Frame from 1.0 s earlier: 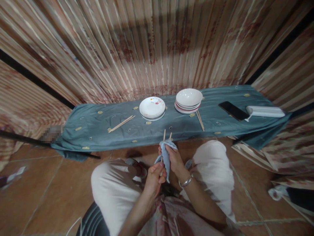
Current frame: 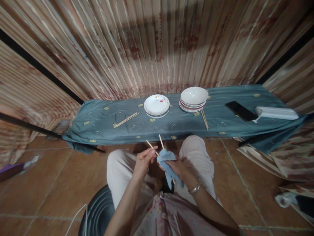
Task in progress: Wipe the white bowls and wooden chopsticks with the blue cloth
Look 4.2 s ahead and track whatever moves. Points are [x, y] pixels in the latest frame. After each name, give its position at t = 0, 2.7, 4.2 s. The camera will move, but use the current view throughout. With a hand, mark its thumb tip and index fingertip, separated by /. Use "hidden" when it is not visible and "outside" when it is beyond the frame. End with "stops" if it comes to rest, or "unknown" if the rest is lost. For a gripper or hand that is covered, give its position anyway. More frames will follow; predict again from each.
blue cloth: hidden [212, 149] [216, 138]
pair of wooden chopsticks: [161, 157] [210, 125] [206, 118]
left hand: [155, 150]/[157, 147] [196, 138]/[196, 136] [192, 131]/[197, 123]

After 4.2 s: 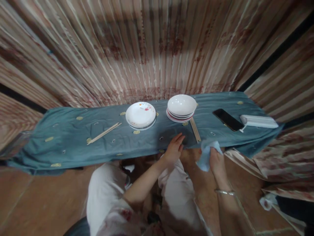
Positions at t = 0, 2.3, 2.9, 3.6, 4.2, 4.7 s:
blue cloth: [207, 154] [141, 154] [154, 146] [157, 148] [161, 142] [155, 149]
wooden chopstick: hidden [143, 147] [153, 159] [156, 160] [157, 160] [154, 156]
left hand: [181, 145]/[186, 136] [142, 163]/[143, 166] [151, 175]/[152, 177] [154, 175]/[158, 177] [153, 174]/[156, 177] [150, 171]/[155, 177]
right hand: [211, 146]/[201, 150] [137, 152]/[136, 154] [154, 138]/[152, 140] [156, 142]/[154, 142] [162, 134]/[159, 136] [154, 143]/[154, 145]

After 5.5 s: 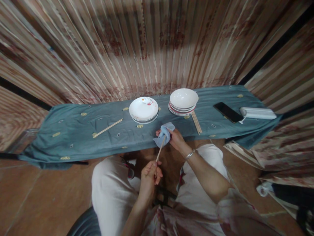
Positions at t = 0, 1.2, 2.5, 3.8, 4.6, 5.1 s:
blue cloth: [164, 134] [156, 145] [155, 145] [154, 147] [164, 153] [163, 142]
wooden chopstick: [160, 149] [156, 146] [156, 142] [154, 141] [151, 147] [144, 143]
left hand: [158, 161]/[161, 164] [154, 158]/[159, 162] [155, 156]/[160, 161] [153, 156]/[158, 161] [146, 147]/[148, 145] [144, 149]/[145, 148]
right hand: [165, 127]/[164, 129] [154, 139]/[151, 142] [153, 140]/[153, 142] [151, 145]/[151, 147] [159, 154]/[161, 157] [159, 143]/[157, 143]

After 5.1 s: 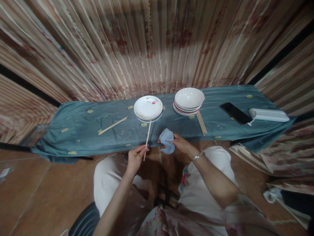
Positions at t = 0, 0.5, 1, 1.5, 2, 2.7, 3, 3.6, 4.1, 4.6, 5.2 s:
blue cloth: [167, 141] [167, 139] [167, 138] [171, 136] [181, 133] [213, 129] [217, 128] [223, 125] [188, 138] [166, 146] [161, 145]
wooden chopstick: [147, 141] [159, 144] [163, 148] [165, 152] [175, 150] [194, 131] [196, 126] [197, 123] hidden hidden hidden
left hand: [147, 148]/[149, 147] [160, 151]/[162, 155] [164, 152]/[167, 156] [167, 153]/[170, 157] [178, 156]/[179, 158] [194, 134]/[195, 134] [197, 127]/[198, 128] [198, 125]/[197, 122] [172, 140]/[174, 136] [111, 130]/[112, 128] [110, 130]/[111, 127]

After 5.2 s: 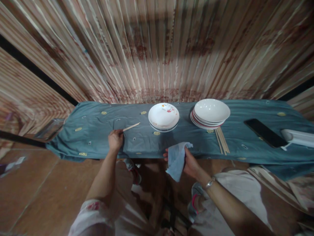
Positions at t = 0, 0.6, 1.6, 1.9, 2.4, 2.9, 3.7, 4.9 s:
blue cloth: [177, 160] [172, 158] [172, 157] [172, 156] [172, 157] [182, 152] [181, 155] [185, 151]
wooden chopstick: [127, 128] [128, 129] [173, 149] [173, 158] [176, 157] [182, 175] [184, 166] [186, 166]
left hand: [122, 134]/[123, 131] [123, 134]/[123, 132] [170, 158]/[168, 158] [174, 163]/[172, 161] [176, 168]/[171, 167] [184, 174]/[181, 173] [183, 175]/[182, 178] [183, 178]/[182, 181]

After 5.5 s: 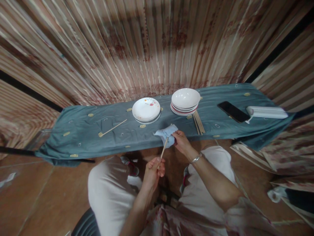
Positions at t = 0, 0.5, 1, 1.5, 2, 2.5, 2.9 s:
blue cloth: [166, 135] [166, 136] [164, 138] [168, 134] [162, 140] stops
wooden chopstick: [164, 147] [165, 143] [164, 141] [166, 144] [164, 140] [167, 147] [164, 141]

